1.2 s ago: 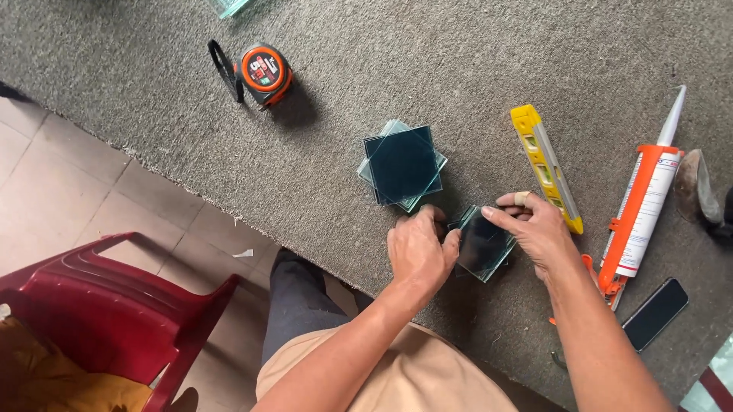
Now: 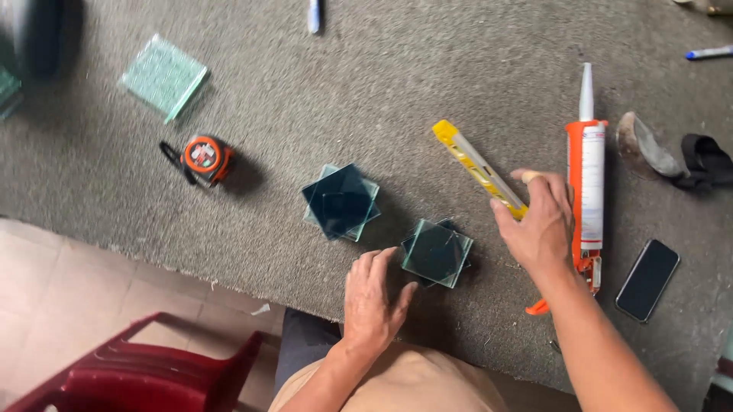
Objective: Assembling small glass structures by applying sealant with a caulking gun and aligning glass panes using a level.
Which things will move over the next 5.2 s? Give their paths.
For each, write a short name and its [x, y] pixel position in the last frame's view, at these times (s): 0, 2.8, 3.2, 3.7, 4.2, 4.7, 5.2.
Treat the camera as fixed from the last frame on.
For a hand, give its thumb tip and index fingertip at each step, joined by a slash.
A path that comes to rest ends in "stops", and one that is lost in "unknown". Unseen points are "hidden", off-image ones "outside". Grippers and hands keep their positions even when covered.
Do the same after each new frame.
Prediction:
metal try square: hidden hidden [228, 217] [288, 186] [290, 199] [262, 212] [301, 194]
orange and black tape measure: [206, 158] [206, 158] [206, 158] [206, 158] [206, 158] [154, 131] [131, 140]
right hand: [498, 205]/[516, 179] [380, 392]/[390, 382] [355, 337]/[355, 326] [377, 355]/[379, 345] [291, 289]/[327, 257] [270, 201]/[281, 224] [290, 200]/[289, 197]

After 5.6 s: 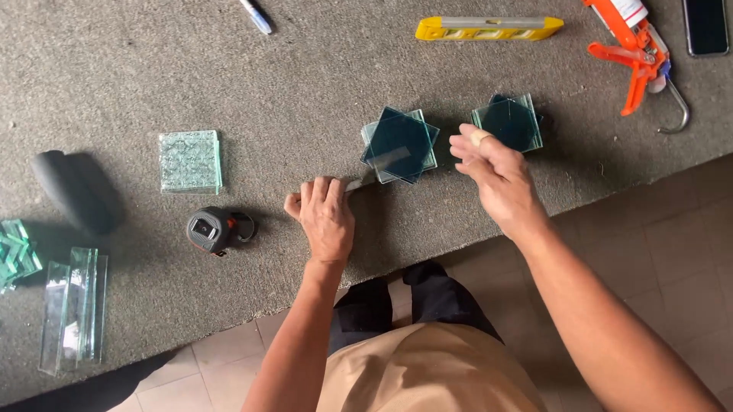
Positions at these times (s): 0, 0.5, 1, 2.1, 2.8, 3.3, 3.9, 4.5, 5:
metal try square: [376, 167] [366, 172] [360, 174] [371, 191] [389, 202] [386, 235] [388, 211] [390, 207] [393, 206]
left hand: [348, 189]/[349, 186] [349, 186]/[348, 184] [353, 186]/[348, 186] [347, 187]/[350, 186] [342, 194]/[350, 183] [384, 249]/[383, 244] [400, 221]/[392, 220] [399, 218]/[392, 215] [400, 213]/[396, 215]
right hand: [466, 162]/[458, 132] [452, 178]/[433, 158] [450, 177]/[428, 170] [440, 185]/[434, 169] [438, 186]/[438, 98] [485, 186]/[485, 139] [502, 143]/[486, 100] [496, 139]/[477, 97] [478, 134]/[457, 92]

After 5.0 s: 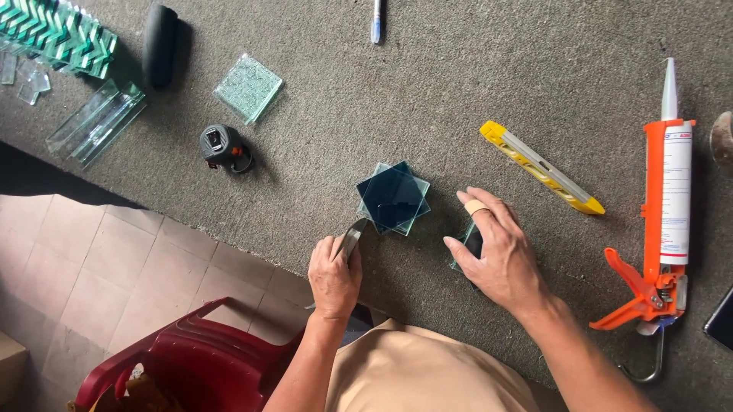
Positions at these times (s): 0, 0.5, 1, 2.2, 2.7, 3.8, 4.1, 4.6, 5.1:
right hand: [445, 238]/[457, 194] [399, 248]/[429, 169] [402, 239]/[425, 176] [404, 237]/[424, 177] [404, 237]/[425, 175] [407, 245]/[439, 168] [418, 249]/[455, 173] [416, 250]/[452, 174] [405, 245]/[439, 170]

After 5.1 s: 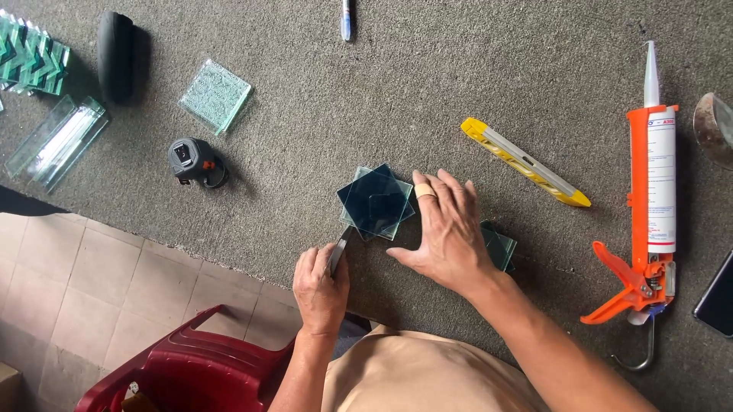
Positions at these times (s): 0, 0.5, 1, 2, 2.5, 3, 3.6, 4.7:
metal try square: [338, 251] [375, 321] [199, 249] [345, 176] [353, 189] [353, 194] [350, 200] [348, 199]
left hand: [339, 256]/[334, 250] [359, 307]/[355, 306] [290, 246]/[294, 244] [338, 156]/[343, 159] [337, 159]/[352, 160] stops
right hand: [391, 253]/[420, 173] [399, 331]/[396, 274] [419, 327]/[427, 279] [370, 283]/[404, 262] [360, 256]/[396, 237] [356, 254]/[386, 239] stops

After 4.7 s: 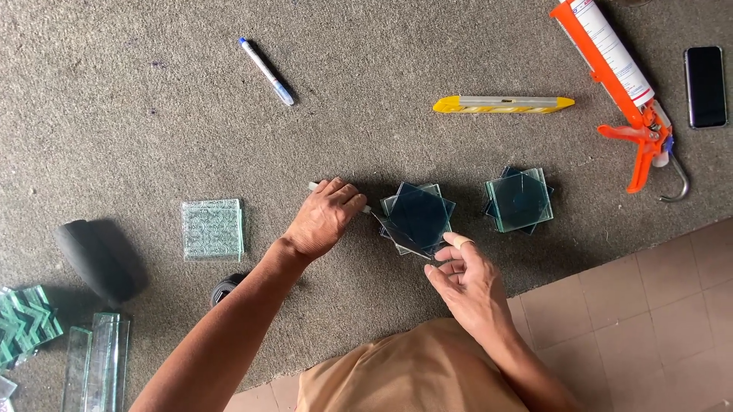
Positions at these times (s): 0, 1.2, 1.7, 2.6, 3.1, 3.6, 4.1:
metal try square: [389, 231] [314, 115] stops
left hand: [360, 206]/[364, 199] [357, 216]/[362, 155] [380, 254]/[424, 183] [383, 243]/[425, 181] [395, 255]/[423, 171] [406, 314]/[408, 298] [492, 295]/[476, 285]
right hand: [429, 270]/[443, 238] [425, 268]/[462, 198] [426, 261]/[458, 197] [428, 260]/[453, 204] [457, 270]/[497, 211] [547, 273]/[567, 241] [571, 229]/[566, 205]

